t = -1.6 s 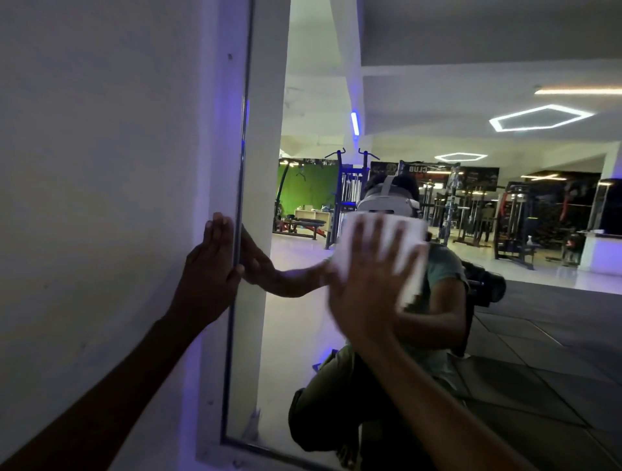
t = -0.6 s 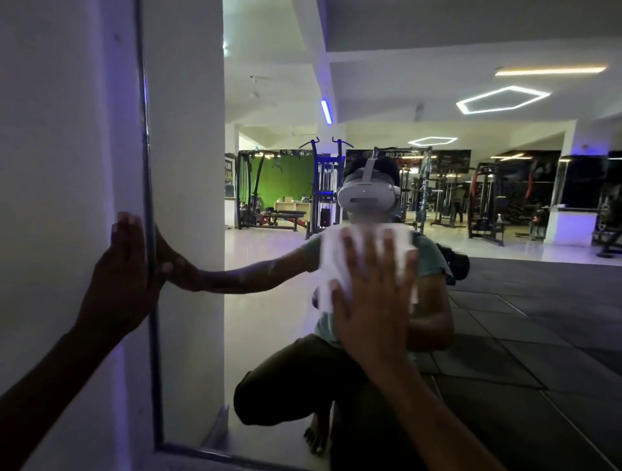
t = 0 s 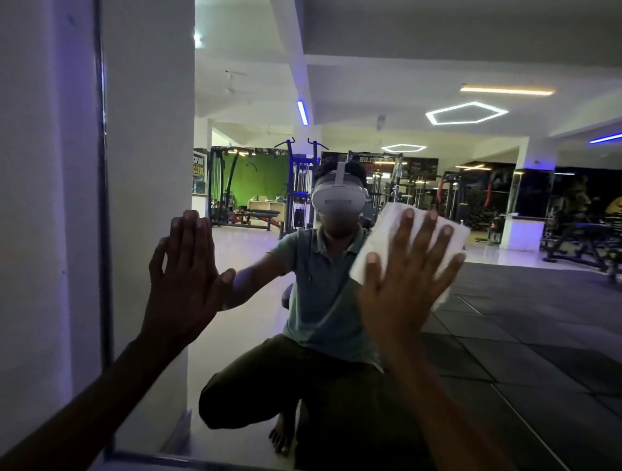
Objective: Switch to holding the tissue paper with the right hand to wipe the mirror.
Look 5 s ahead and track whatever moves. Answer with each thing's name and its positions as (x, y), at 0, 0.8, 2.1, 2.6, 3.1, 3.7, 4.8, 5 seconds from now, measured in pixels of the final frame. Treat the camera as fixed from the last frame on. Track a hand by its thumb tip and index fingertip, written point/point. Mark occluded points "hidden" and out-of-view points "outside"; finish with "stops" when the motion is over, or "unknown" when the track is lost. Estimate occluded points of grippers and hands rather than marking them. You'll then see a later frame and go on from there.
white folded tissue paper: (409, 253) (295, 301) (387, 311) (354, 289) (337, 294) (383, 212) (355, 239) (460, 288)
left hand: (226, 266)/(198, 220) (214, 266)/(197, 223) (235, 311)/(207, 264) (245, 310)/(229, 266) (246, 313)/(229, 267) (233, 229)/(226, 215) (240, 255)/(220, 207) (253, 305)/(233, 257)
right hand: (376, 250)/(419, 217) (257, 315)/(275, 266) (359, 315)/(389, 273) (333, 298)/(345, 254) (309, 305)/(329, 257) (354, 219)/(375, 172) (327, 249)/(346, 199) (432, 280)/(487, 255)

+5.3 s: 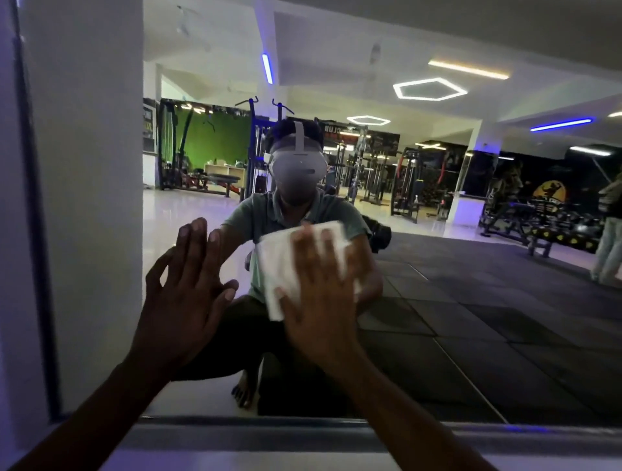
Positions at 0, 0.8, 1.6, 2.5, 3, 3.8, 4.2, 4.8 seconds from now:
white folded tissue paper: (307, 270) (360, 370) (341, 391) (109, 369) (110, 296) (242, 181) (249, 193) (245, 199)
left hand: (228, 283)/(210, 233) (221, 360)/(183, 321) (191, 389)/(180, 339) (34, 365)/(31, 322) (14, 342)/outside (30, 180)/outside (30, 185)/outside (38, 205)/outside
right hand: (282, 281)/(304, 231) (338, 354)/(386, 357) (300, 396)/(357, 375) (75, 393)/(87, 340) (81, 313)/(87, 259) (204, 175)/(246, 128) (217, 200)/(250, 151) (210, 195)/(257, 155)

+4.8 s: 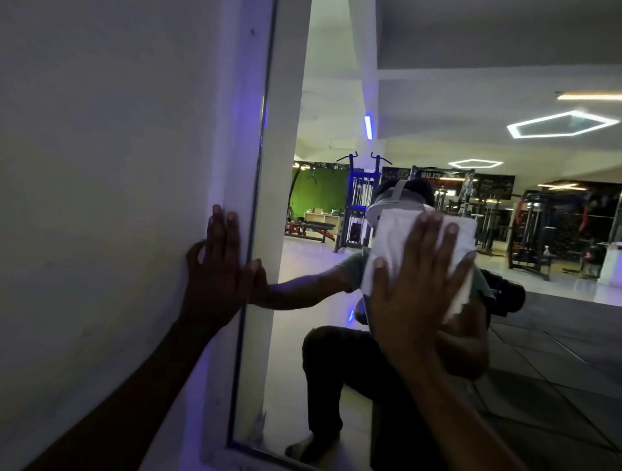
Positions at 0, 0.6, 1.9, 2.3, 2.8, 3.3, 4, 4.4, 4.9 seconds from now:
white folded tissue paper: (420, 260) (403, 251) (381, 294) (365, 280) (315, 187) (316, 155) (303, 104) (321, 264) (284, 240)
left hand: (250, 258)/(227, 216) (248, 260)/(227, 221) (246, 254)/(235, 215) (248, 261)/(239, 222) (240, 266)/(234, 225) (256, 169)/(247, 129) (250, 169)/(246, 129) (226, 234)/(229, 196) (233, 256)/(233, 215)
right hand: (385, 255)/(433, 219) (372, 256)/(398, 211) (344, 301)/(377, 255) (329, 276)/(364, 237) (285, 197)/(296, 155) (282, 159)/(294, 114) (266, 108)/(278, 68) (296, 268)/(303, 227) (251, 239)/(267, 199)

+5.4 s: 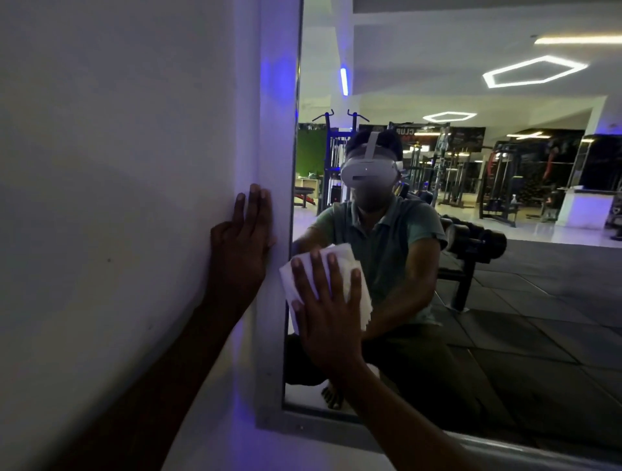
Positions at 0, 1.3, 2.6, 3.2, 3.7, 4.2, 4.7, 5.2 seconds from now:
white folded tissue paper: (326, 289) (385, 383) (450, 301) (390, 287) (381, 268) (395, 292) (388, 230) (408, 182)
left hand: (268, 237)/(263, 196) (263, 376)/(262, 337) (270, 312)/(256, 262) (286, 279)/(270, 234) (284, 279)/(270, 236) (282, 280)/(270, 238) (283, 278)/(268, 236) (285, 194)/(271, 153)
right hand: (299, 297)/(302, 259) (355, 391)/(365, 354) (413, 297)/(450, 260) (358, 296)/(368, 254) (342, 277)/(365, 232) (361, 299)/(378, 254) (348, 235)/(371, 188) (364, 178)/(401, 131)

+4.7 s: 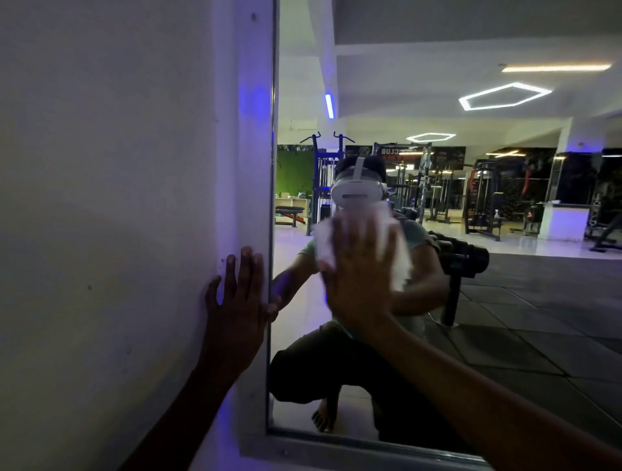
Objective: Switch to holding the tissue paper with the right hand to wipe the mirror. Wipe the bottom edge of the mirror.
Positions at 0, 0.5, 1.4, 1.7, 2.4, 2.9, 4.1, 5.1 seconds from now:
white folded tissue paper: (362, 249) (376, 204) (313, 367) (406, 403) (309, 309) outside outside outside
left hand: (264, 297)/(249, 257) (264, 217)/(250, 180) (248, 322)/(245, 283) (258, 382)/(244, 342) (241, 324)/(238, 297) outside outside outside
right hand: (325, 254)/(344, 210) (337, 201)/(368, 158) (291, 379)/(286, 340) (373, 402)/(395, 363) (305, 321)/(283, 285) outside outside outside

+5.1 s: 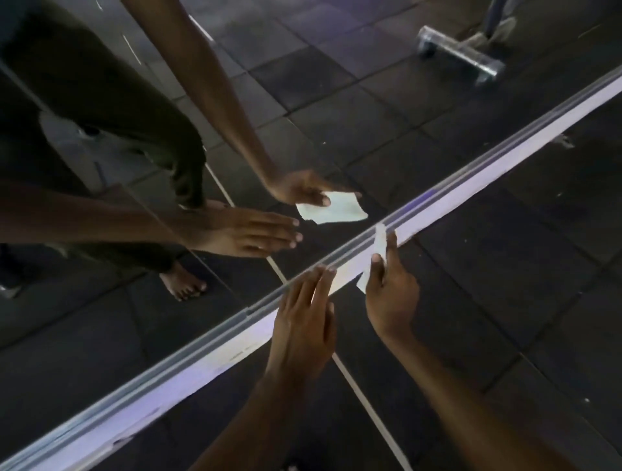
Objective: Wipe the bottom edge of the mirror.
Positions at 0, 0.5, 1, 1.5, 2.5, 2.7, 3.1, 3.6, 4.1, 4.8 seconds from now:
white folded tissue paper: (374, 257) (373, 240) (378, 234) (356, 252) (278, 300) (319, 274) (274, 303) (298, 299) (232, 336) (99, 418)
left hand: (326, 305)/(329, 270) (315, 306)/(313, 279) (260, 326)/(264, 304) (246, 333)/(246, 311) (227, 354)/(206, 344) (195, 374)/(164, 369) (203, 373)/(166, 362) (200, 382)/(171, 368) (118, 420)/(105, 406) (45, 466)/(15, 469)
right hand: (374, 248)/(384, 232) (354, 254)/(380, 222) (361, 246)/(388, 219) (341, 259)/(367, 230) (252, 321)/(259, 292) (294, 282)/(320, 254) (257, 321)/(261, 296) (272, 314)/(282, 284) (207, 346)/(209, 326) (79, 436)/(65, 420)

